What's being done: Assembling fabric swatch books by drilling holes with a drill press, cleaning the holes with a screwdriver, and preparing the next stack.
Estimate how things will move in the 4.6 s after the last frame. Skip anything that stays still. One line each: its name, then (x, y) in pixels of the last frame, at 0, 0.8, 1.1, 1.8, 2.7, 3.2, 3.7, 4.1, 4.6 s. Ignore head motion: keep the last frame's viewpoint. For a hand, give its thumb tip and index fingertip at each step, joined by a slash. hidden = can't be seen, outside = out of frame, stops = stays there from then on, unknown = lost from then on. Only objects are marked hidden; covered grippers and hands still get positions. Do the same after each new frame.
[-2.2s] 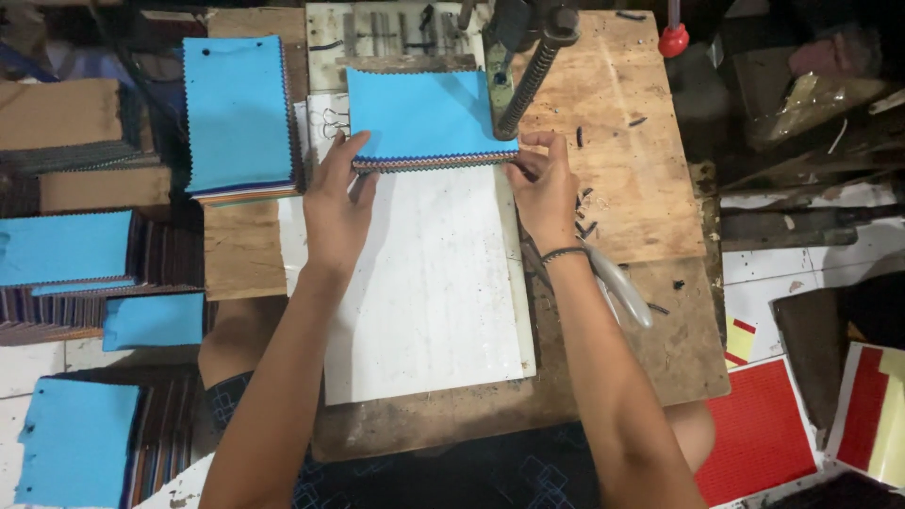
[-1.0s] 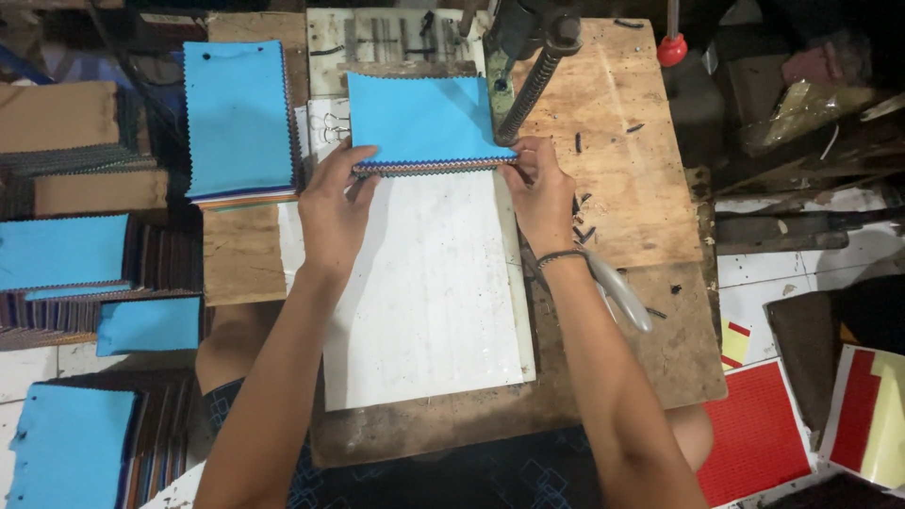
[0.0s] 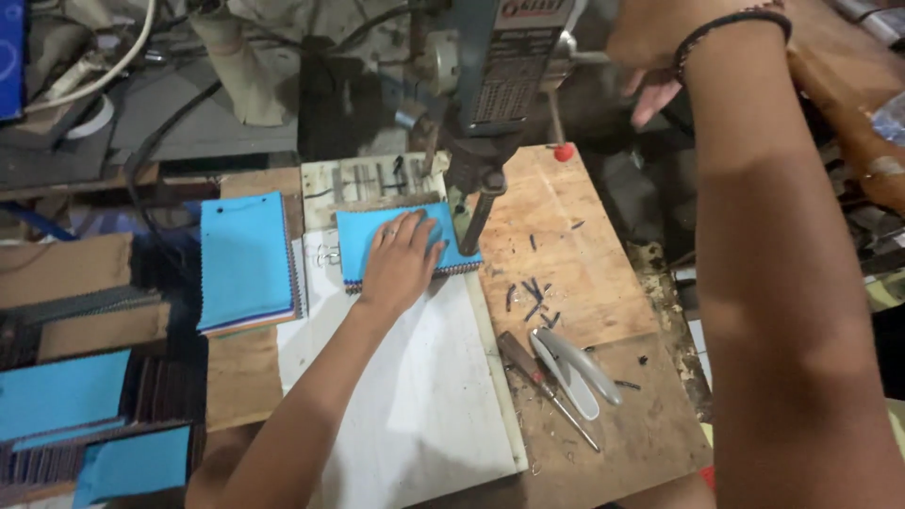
drill press feed handle with red knobs: (591, 58) (577, 20) (576, 124) (538, 113) (674, 51) (666, 49) (664, 52) (656, 55) (656, 54)
right hand: outside/(634, 13) outside (714, 0)/(687, 20) (757, 83)/(728, 104) (728, 65)/(696, 56) (647, 154)/(691, 99) (665, 143)/(687, 116) (708, 130)/(684, 126) (701, 138)/(691, 126)

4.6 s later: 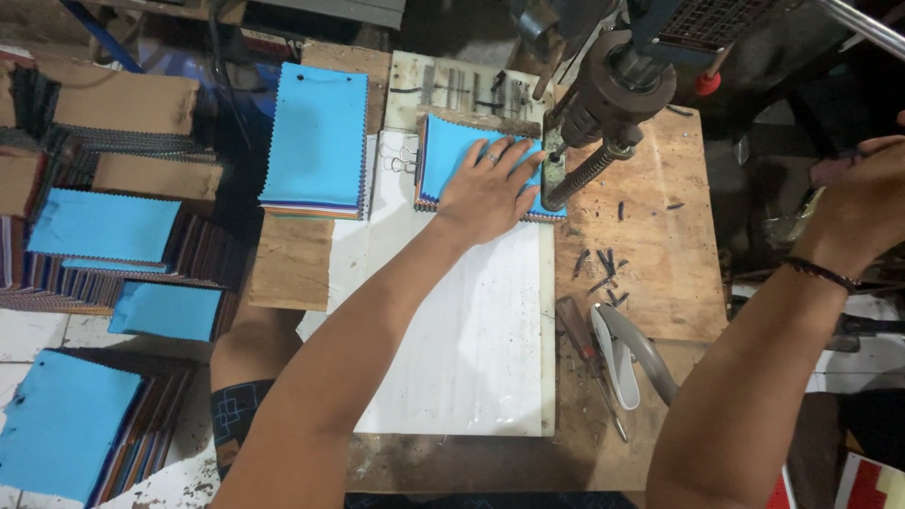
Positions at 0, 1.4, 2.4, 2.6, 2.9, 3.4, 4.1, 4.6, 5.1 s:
drill press feed handle with red knobs: (865, 25) (866, 45) (842, 39) (837, 39) (838, 42) (836, 40) (832, 43) (829, 47) (826, 49)
right hand: (893, 145)/(885, 127) outside/(891, 106) (868, 37)/(857, 116) (862, 42)/(859, 123) (864, 40)/(855, 139) (867, 45)/(856, 128) (853, 51)/(851, 140) (850, 55)/(855, 147) (849, 58)/(844, 145)

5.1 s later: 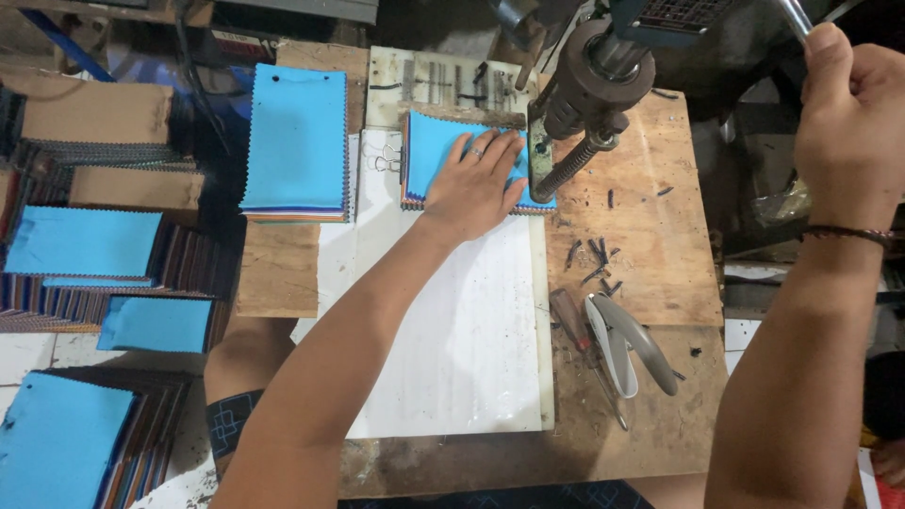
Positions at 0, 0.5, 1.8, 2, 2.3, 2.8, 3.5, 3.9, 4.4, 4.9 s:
drill press feed handle with red knobs: (799, 20) (799, 23) (792, 25) (791, 24) (788, 23) (789, 24) (787, 30) (789, 36) (793, 39) (786, 42)
right hand: (822, 27)/(821, 116) (819, 33)/(815, 119) (816, 33)/(829, 129) (823, 31)/(833, 131) (815, 35)/(830, 131) (812, 43)/(814, 134) (809, 51)/(800, 135) (806, 61)/(804, 137) (813, 67)/(804, 136) (810, 66)/(781, 130)

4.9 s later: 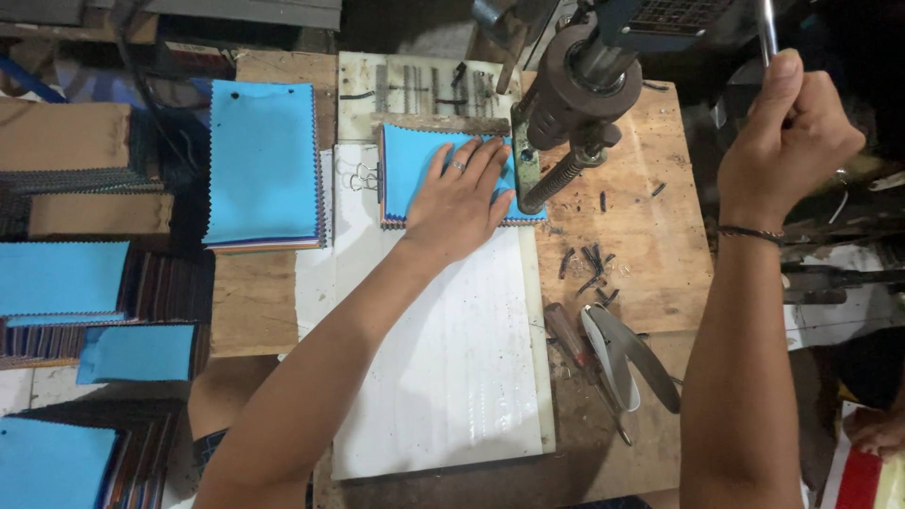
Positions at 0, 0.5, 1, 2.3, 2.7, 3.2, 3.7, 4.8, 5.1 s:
drill press feed handle with red knobs: (768, 33) (766, 47) (768, 54) (765, 55) (763, 55) (761, 56) (761, 57) (748, 67) (745, 69)
right hand: (793, 59)/(765, 125) (810, 68)/(749, 115) (811, 74)/(749, 114) (804, 81)/(744, 112) (800, 89)/(743, 111) (795, 87)/(738, 111) (794, 88)/(735, 109) (735, 61)/(788, 21) (730, 59)/(778, 23)

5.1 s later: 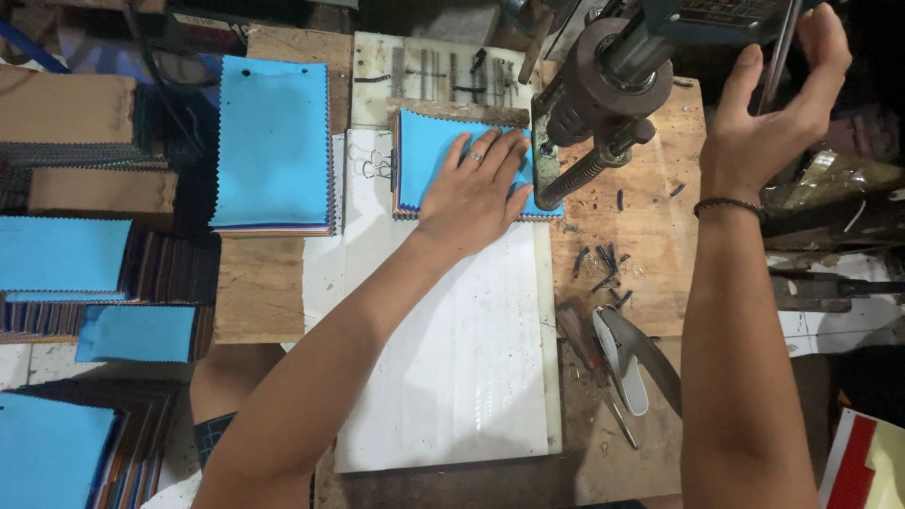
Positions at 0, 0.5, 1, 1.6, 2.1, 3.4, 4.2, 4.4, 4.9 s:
blue-topped fabric swatch stack: (471, 165) (469, 165) (471, 162) (472, 167) (477, 170) (473, 176) (474, 185) (470, 183) (463, 188)
drill press feed handle with red knobs: (778, 59) (777, 56) (777, 53) (755, 30) (748, 34) (738, 36) (726, 43) (725, 48) (719, 58)
left hand: (530, 188)/(523, 139) (530, 186)/(523, 138) (530, 186)/(522, 136) (529, 184)/(527, 137) (533, 185)/(527, 142) (533, 192)/(524, 140) (534, 198)/(524, 151) (531, 198)/(521, 149) (518, 207)/(510, 163)
right hand: (762, 48)/(818, 10) (764, 49)/(745, 83) (765, 45)/(718, 112) (748, 58)/(734, 101) (756, 60)/(734, 108) (740, 65)/(717, 116) (738, 68)/(719, 125) (735, 70)/(712, 123) (720, 80)/(704, 126)

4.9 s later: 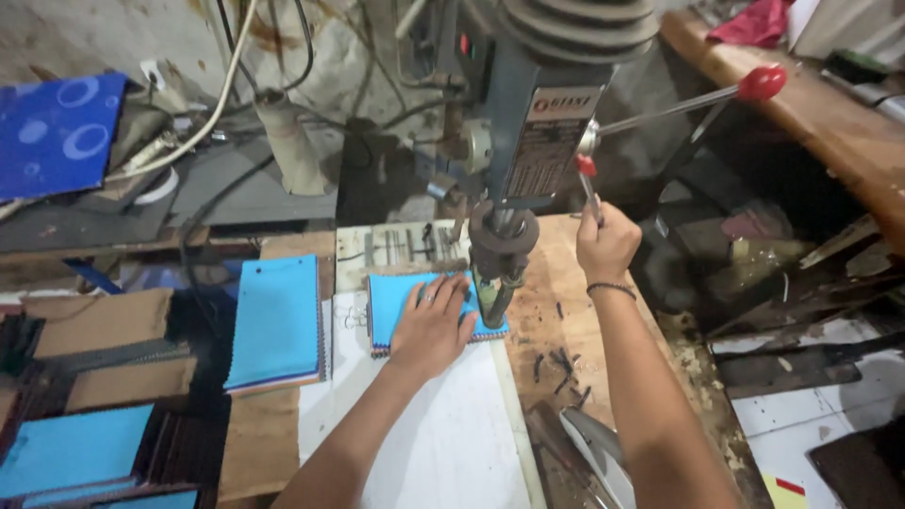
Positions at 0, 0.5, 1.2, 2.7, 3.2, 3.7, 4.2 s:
blue-topped fabric swatch stack: (431, 310) (432, 315) (433, 316) (429, 313) (428, 309) (422, 307) (413, 310)
drill press feed handle with red knobs: (590, 191) (594, 199) (599, 197) (634, 192) (603, 206) (562, 224) (562, 224)
left hand: (476, 315)/(465, 285) (477, 319)/(466, 291) (478, 321)/(468, 292) (474, 319)/(463, 285) (472, 315)/(463, 283) (408, 360)/(410, 324) (366, 341)/(376, 324)
right hand: (593, 203)/(596, 233) (595, 204)/(597, 238) (595, 201)/(595, 235) (637, 209)/(664, 236) unknown

